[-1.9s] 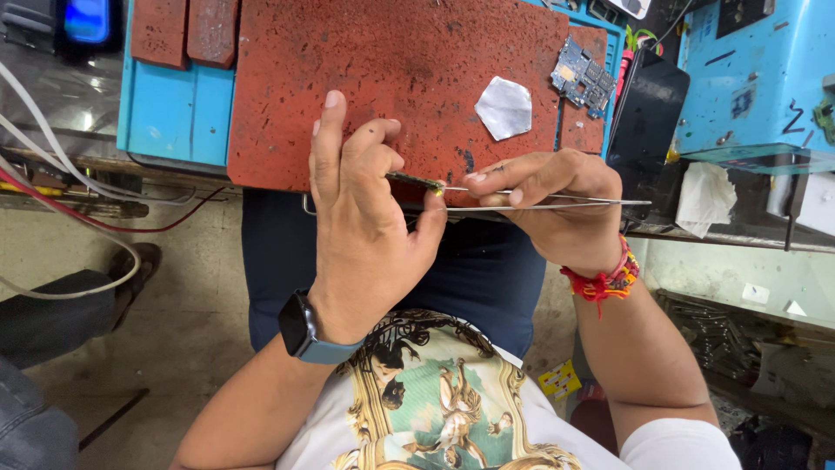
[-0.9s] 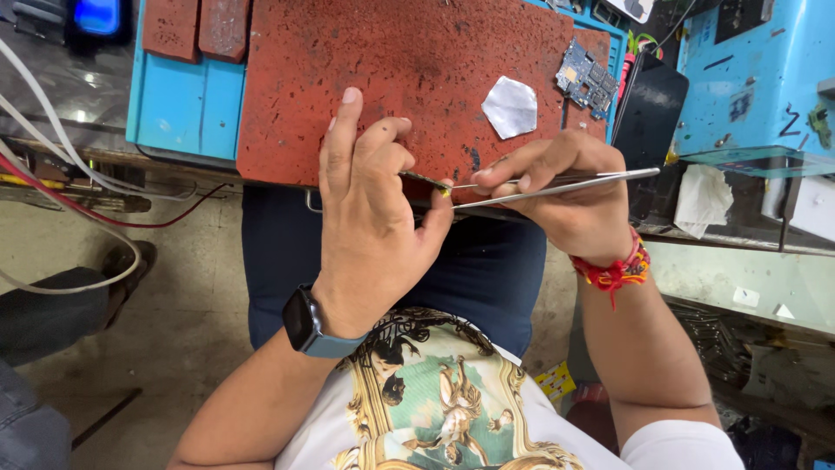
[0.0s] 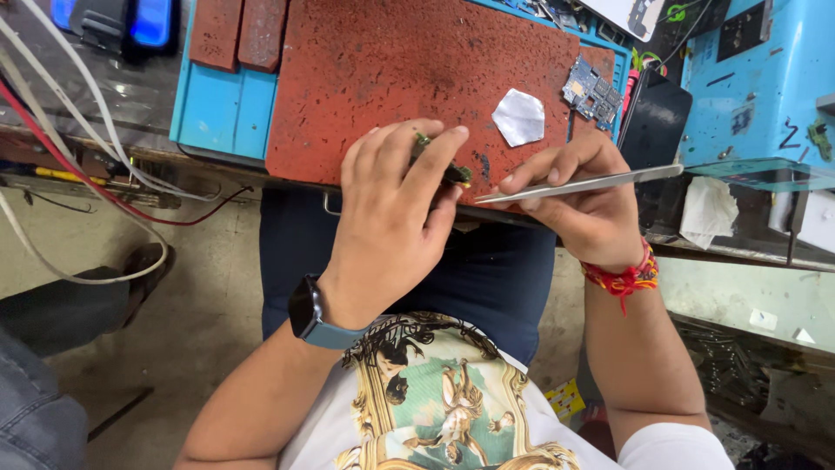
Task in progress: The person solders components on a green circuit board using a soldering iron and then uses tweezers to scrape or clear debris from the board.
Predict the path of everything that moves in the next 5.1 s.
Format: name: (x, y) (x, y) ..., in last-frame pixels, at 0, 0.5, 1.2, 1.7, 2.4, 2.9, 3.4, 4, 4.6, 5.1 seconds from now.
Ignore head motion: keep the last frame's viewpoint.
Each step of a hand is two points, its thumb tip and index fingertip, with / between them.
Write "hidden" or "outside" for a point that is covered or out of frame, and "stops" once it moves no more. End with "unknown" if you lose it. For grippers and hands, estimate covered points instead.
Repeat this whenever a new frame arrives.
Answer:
green circuit board: (444, 164) (462, 166) (466, 173) (467, 174) (450, 168) (449, 169) (445, 164) (438, 159) (432, 164) (445, 180)
metal tweezers: (581, 185) (579, 202) (569, 214) (569, 184) (621, 212) (495, 247) (480, 249) (482, 250) (493, 245) (487, 247)
left hand: (454, 190)/(459, 129) (460, 190)/(472, 100) (455, 199)/(473, 103) (454, 198)/(475, 106) (443, 189)/(432, 115) (432, 179)/(434, 121) (431, 174)/(428, 118) (428, 171)/(417, 104) (430, 180)/(423, 100) (453, 214)/(452, 132)
right hand: (534, 197)/(561, 173) (523, 204)/(556, 190) (512, 204)/(543, 199) (511, 195)/(540, 180) (542, 190)/(553, 190) (465, 187)/(481, 173) (460, 192)/(467, 186) (446, 200)/(466, 192) (451, 198)/(483, 163) (458, 202)/(466, 152)

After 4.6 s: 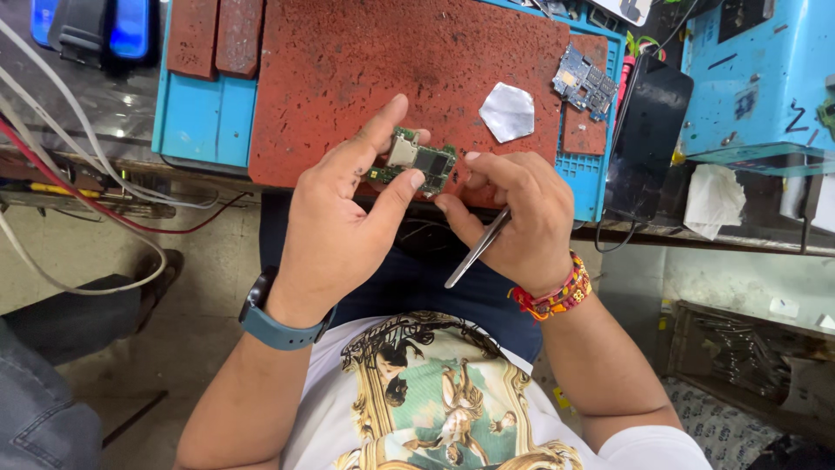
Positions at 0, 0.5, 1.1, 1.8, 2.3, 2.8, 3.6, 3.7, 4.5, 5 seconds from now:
green circuit board: (415, 162) (430, 178) (445, 174) (470, 167) (480, 168) (454, 159) (459, 188) (464, 186) (442, 161) (444, 168)
metal tweezers: (483, 243) (477, 246) (480, 248) (542, 237) (580, 220) (537, 227) (509, 228) (543, 221) (622, 211) (543, 209)
left hand: (415, 178)/(402, 97) (439, 213)/(433, 128) (463, 213)/(449, 130) (466, 197)/(468, 124) (473, 203)/(468, 132) (431, 172)/(432, 118) (468, 237)/(473, 143) (471, 235)/(472, 147) (456, 190)/(436, 125) (436, 186)/(442, 144)
right hand: (440, 195)/(469, 159) (447, 199)/(451, 148) (461, 197)/(460, 163) (502, 182)/(497, 162) (530, 165)/(518, 152) (498, 165)/(499, 151) (485, 172)/(493, 137) (503, 168)/(510, 131) (629, 170)/(568, 170) (493, 189)/(522, 164)

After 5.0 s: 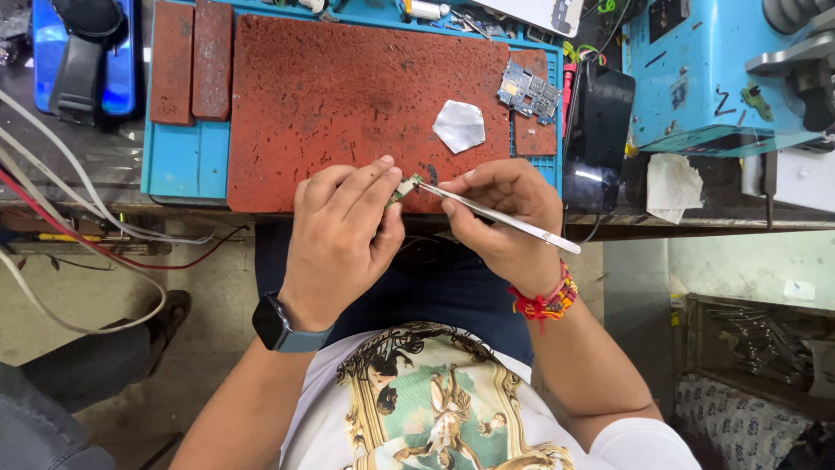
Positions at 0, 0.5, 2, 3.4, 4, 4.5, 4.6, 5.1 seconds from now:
metal tweezers: (500, 218) (501, 215) (449, 258) (495, 223) (477, 235) (458, 256) (456, 257) (454, 270)
right hand: (452, 205)/(474, 179) (448, 204)/(464, 189) (418, 214)/(415, 216) (439, 203)/(458, 195) (419, 204)/(427, 199) (414, 210)/(408, 206) stops

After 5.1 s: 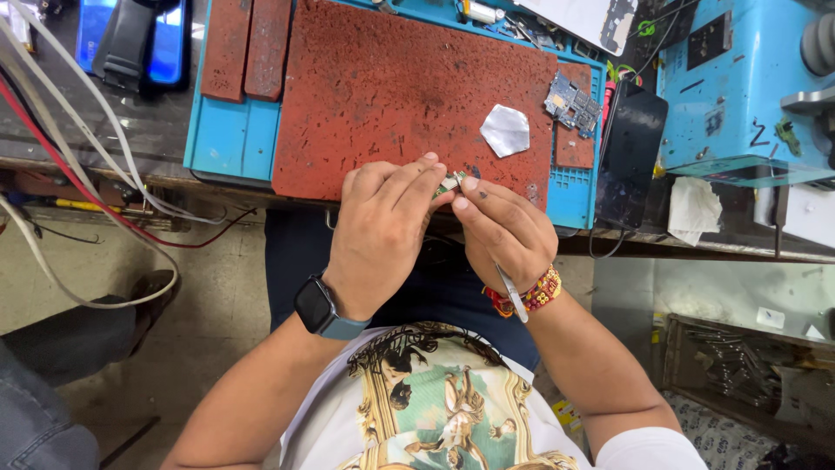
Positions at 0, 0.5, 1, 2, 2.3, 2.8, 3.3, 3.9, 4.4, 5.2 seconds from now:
green circuit board: (445, 187) (447, 190) (445, 175) (428, 158) (445, 190) (444, 191) (448, 202) (437, 200) (428, 199) (406, 185)
metal tweezers: (497, 264) (558, 228) (550, 212) (553, 213) (542, 212) (536, 221) (534, 221) (538, 219) (536, 199) (521, 206)
left hand: (444, 199)/(440, 166) (446, 202)/(442, 166) (448, 190)/(439, 161) (431, 175)/(429, 145) (446, 205)/(445, 165) (442, 202)/(443, 164) (439, 219)/(444, 188) (424, 213)/(428, 196) (419, 210)/(418, 192) (395, 218)/(406, 199)
right hand: (463, 197)/(460, 196) (498, 200)/(513, 197) (498, 190)/(524, 177) (508, 190)/(525, 187) (501, 200)/(513, 191) (494, 210)/(512, 202) (493, 219)/(511, 213) (493, 218)/(513, 211) (491, 201)/(506, 185) (478, 205)/(487, 193)

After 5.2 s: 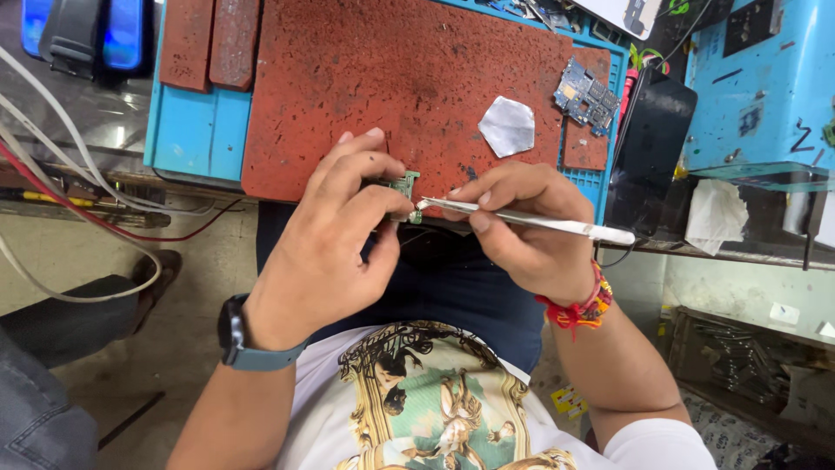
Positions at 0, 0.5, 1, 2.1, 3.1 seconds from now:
green circuit board: (402, 192) (390, 195) (412, 197) (429, 181) (446, 182)
metal tweezers: (528, 218) (537, 209) (553, 180) (548, 190) (535, 172)
left hand: (389, 227)/(401, 208) (391, 223)/(394, 152) (397, 216)/(425, 156) (419, 194)/(437, 167) (408, 203)/(441, 169)
right hand: (480, 214)/(491, 203) (488, 202)/(498, 195) (508, 184)/(534, 151) (491, 191)/(525, 179) (481, 178)/(510, 169)

